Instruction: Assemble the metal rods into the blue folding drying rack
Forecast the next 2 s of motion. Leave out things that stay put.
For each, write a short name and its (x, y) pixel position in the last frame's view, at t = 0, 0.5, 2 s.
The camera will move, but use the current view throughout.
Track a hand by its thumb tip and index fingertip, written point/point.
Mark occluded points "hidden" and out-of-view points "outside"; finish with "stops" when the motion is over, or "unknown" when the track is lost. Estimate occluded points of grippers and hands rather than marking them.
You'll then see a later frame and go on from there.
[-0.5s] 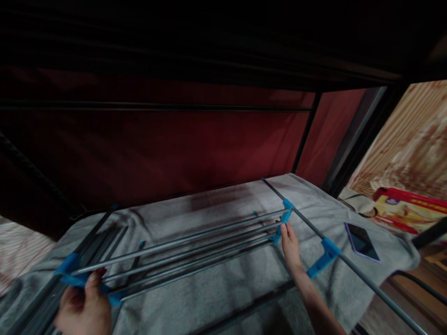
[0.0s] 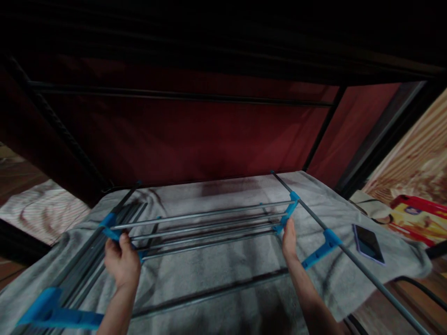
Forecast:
metal drying rack with blue brackets: (210, 234) (220, 240) (213, 246)
right hand: (287, 224)/(283, 215) (280, 236)/(279, 232) (278, 238)/(286, 224)

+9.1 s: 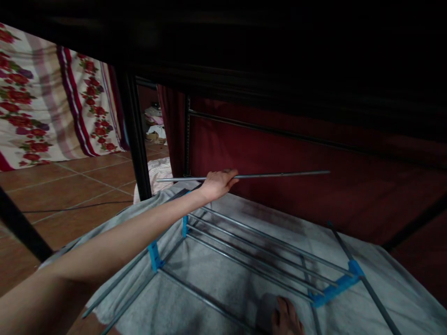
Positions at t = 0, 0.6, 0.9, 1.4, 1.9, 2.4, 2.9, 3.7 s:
single gray metal rod: (234, 177) (263, 242) (240, 258) (245, 269) (240, 263) (237, 282) (233, 284) (228, 272)
left hand: (237, 181)/(237, 178) (259, 247)/(266, 242) (241, 258)/(244, 254) (253, 274)/(248, 273) (249, 271)/(242, 272) (244, 292)/(238, 287) (232, 290)/(231, 289) (233, 281)/(243, 280)
right hand: (280, 311)/(278, 299) (281, 312)/(274, 301) (291, 293)/(288, 281) (310, 279)/(305, 274) (301, 276)/(295, 275) (307, 310)/(304, 309) (299, 313)/(296, 312) (297, 313)/(293, 306)

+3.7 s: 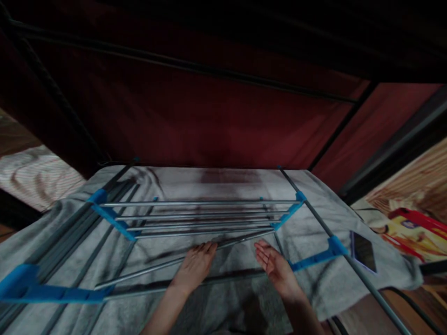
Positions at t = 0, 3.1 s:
single gray metal rod: (199, 254) (179, 334)
left hand: (208, 256)/(217, 248) (113, 242)/(104, 237)
right hand: (265, 250)/(261, 245) (282, 223)/(284, 219)

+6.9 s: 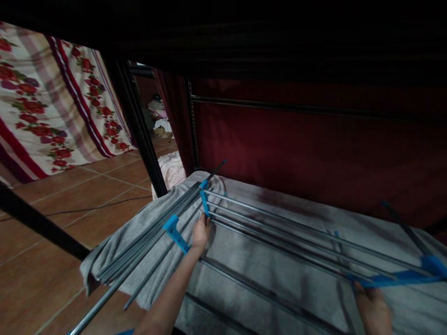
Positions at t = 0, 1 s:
metal drying rack with blue brackets: (269, 242) (269, 226)
left hand: (208, 219)/(210, 217) (216, 214)/(214, 210)
right hand: (355, 282)/(357, 287) (342, 265)/(346, 259)

